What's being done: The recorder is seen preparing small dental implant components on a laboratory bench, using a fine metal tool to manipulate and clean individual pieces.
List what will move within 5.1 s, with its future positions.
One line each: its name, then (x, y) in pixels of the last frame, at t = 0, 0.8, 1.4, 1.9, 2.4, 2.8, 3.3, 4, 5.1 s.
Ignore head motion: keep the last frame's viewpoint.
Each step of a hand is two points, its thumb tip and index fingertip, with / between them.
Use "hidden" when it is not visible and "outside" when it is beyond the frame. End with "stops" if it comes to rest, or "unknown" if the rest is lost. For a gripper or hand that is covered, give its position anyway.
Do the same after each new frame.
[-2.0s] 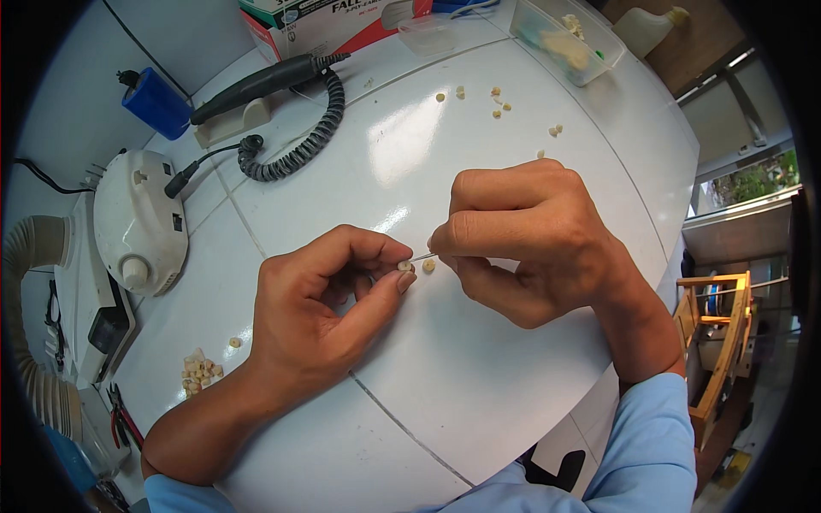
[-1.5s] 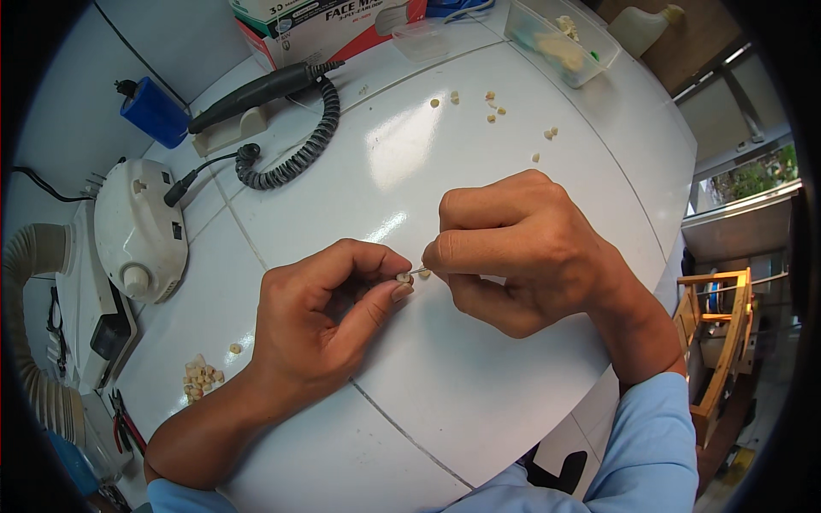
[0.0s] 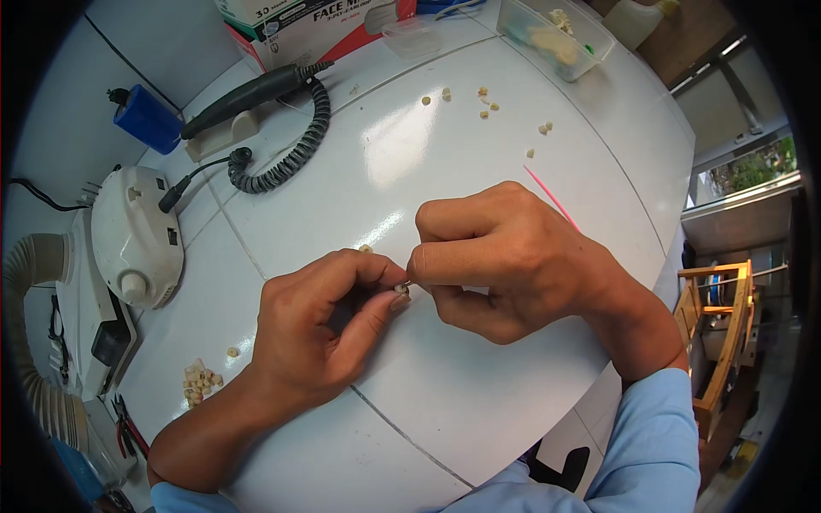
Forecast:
thin metal needle tool: (409, 282) (412, 287) (411, 291) (414, 293) (416, 290) (416, 285) (410, 286) (411, 291) (422, 256)
left hand: (394, 298)/(391, 279) (388, 299)/(388, 286) (383, 305)/(372, 305) (386, 311)/(379, 308) (384, 310)/(373, 307) (386, 307)/(369, 308) (386, 305)/(369, 307) (385, 304)/(365, 308) (379, 295)/(376, 261)
right hand: (450, 277)/(424, 276) (458, 291)/(442, 289) (454, 288)/(464, 289) (455, 288)/(462, 292) (461, 284)/(461, 286) (458, 283)/(462, 283) (452, 286)/(454, 284) (447, 298)/(439, 283) (456, 255)/(453, 257)

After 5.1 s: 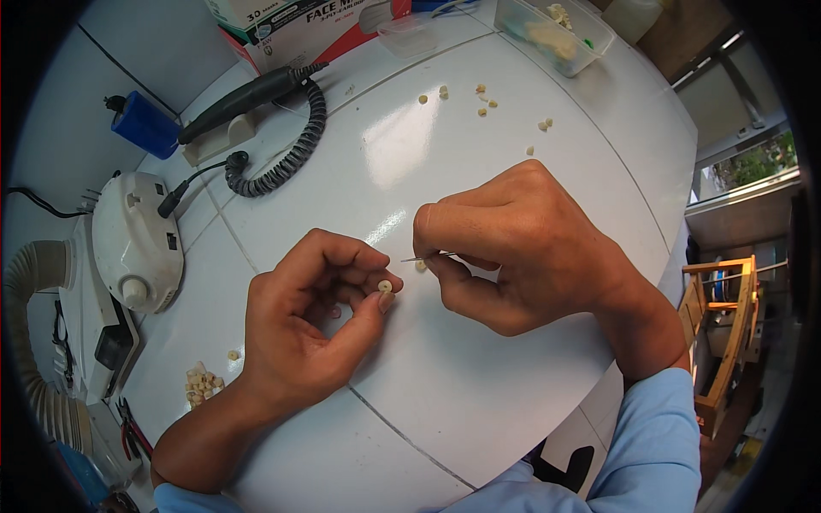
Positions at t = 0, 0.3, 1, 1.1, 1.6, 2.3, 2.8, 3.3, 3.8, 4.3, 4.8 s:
thin metal needle tool: (418, 259) (417, 260) (436, 152) (447, 142) (421, 206) stops
pink plastic applicator stick: hidden hidden hidden hidden hidden hidden hidden (476, 166) (485, 161) (438, 240) (439, 240)
small ivory dental crown piece: (385, 286) (387, 288) (390, 282) (393, 280) (404, 274) (409, 271) (409, 270) (407, 278) stops
left hand: (378, 297)/(374, 263) (380, 300)/(379, 269) (384, 297)/(389, 276) (387, 293)/(389, 278) (404, 281)/(398, 270) (407, 281)/(404, 270) (406, 283)/(401, 271) (409, 290)/(394, 280) (413, 290)/(390, 282) (397, 285)/(388, 276) (393, 286)/(384, 280)
right hand: (455, 256)/(451, 259) (454, 255)/(449, 258) (458, 153)/(456, 150) (466, 137)/(462, 133) (447, 192)/(437, 187) (541, 178)/(531, 142) (521, 151)/(518, 135) (493, 146)/(485, 133) (461, 172)/(460, 155) (415, 266)/(423, 251) (416, 270)/(434, 259)

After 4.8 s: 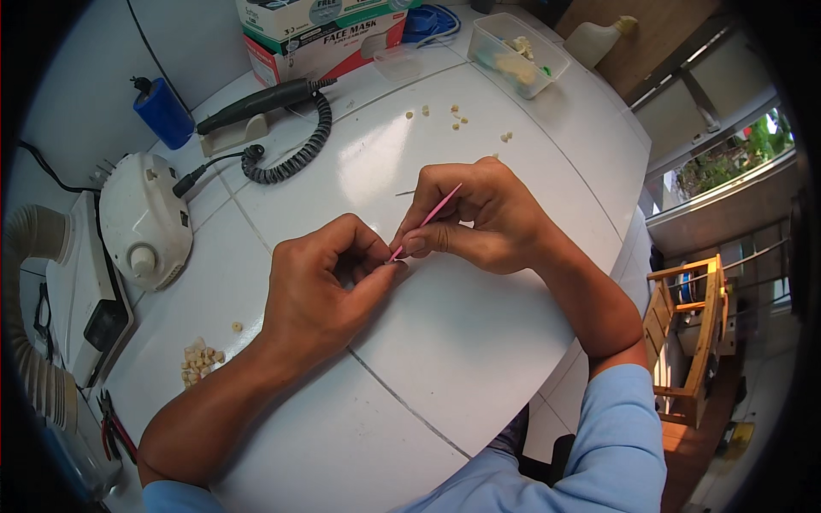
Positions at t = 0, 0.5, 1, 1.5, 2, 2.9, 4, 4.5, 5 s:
pink plastic applicator stick: (426, 221) (441, 230) (429, 248) (428, 250) (427, 250) (415, 261) (412, 273) (412, 266) (415, 274)
small ivory dental crown piece: (390, 262) (388, 249) (392, 251) (393, 255) (394, 258) (399, 268) (401, 274) (401, 270) (405, 279)
left hand: (383, 268)/(376, 261) (381, 262)/(376, 253) (384, 268)/(380, 254) (381, 270)/(380, 253) (385, 273)/(383, 257) (387, 280)/(383, 271) (389, 286)/(386, 284) (399, 282)/(391, 267) (403, 295)/(398, 278)
right hand: (407, 247)/(421, 238) (460, 240)/(454, 229) (447, 254)/(437, 246) (444, 255)/(437, 246) (444, 253)/(435, 244) (431, 262)/(431, 255) (438, 271)/(433, 269) (437, 262)/(428, 258) (431, 272)/(442, 265)

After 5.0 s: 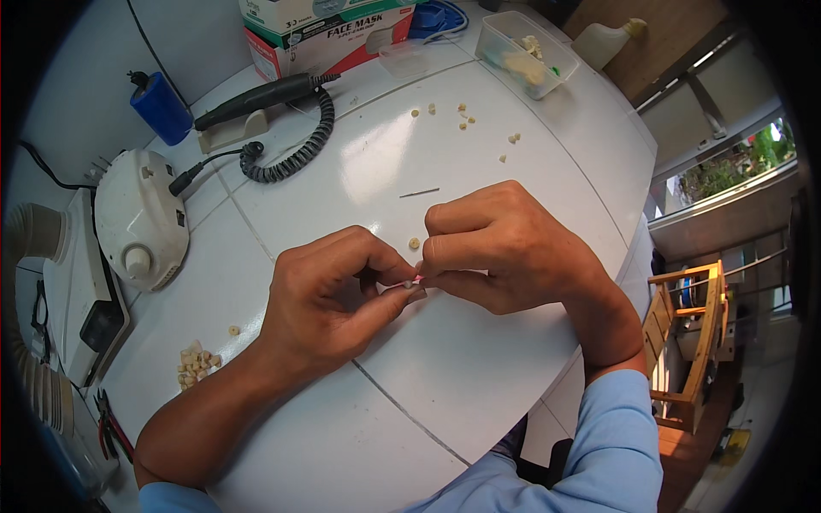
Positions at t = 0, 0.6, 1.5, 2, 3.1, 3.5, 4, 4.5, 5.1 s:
pink plastic applicator stick: (418, 278) (419, 269) (420, 267) (416, 272) (412, 262) (408, 273) (406, 285) (406, 253) (406, 260)
small ivory dental crown piece: (408, 283) (400, 275) (392, 270) (395, 275) (396, 263) (395, 276) (396, 288) (393, 257) (393, 258)
left hand: (405, 299)/(400, 283) (403, 290)/(394, 274) (395, 283)/(386, 266) (397, 286)/(388, 272) (393, 276)/(387, 251) (384, 288)/(388, 275) (386, 298)/(388, 293) (398, 273)/(381, 249) (389, 264)/(368, 249)
right hand: (434, 276)/(446, 270) (434, 265)/(456, 261) (435, 271)/(452, 257) (431, 276)/(451, 262) (427, 266)/(439, 256) (425, 274)/(445, 265) (422, 284)/(439, 277) (421, 263)/(429, 253) (415, 274)/(435, 265)

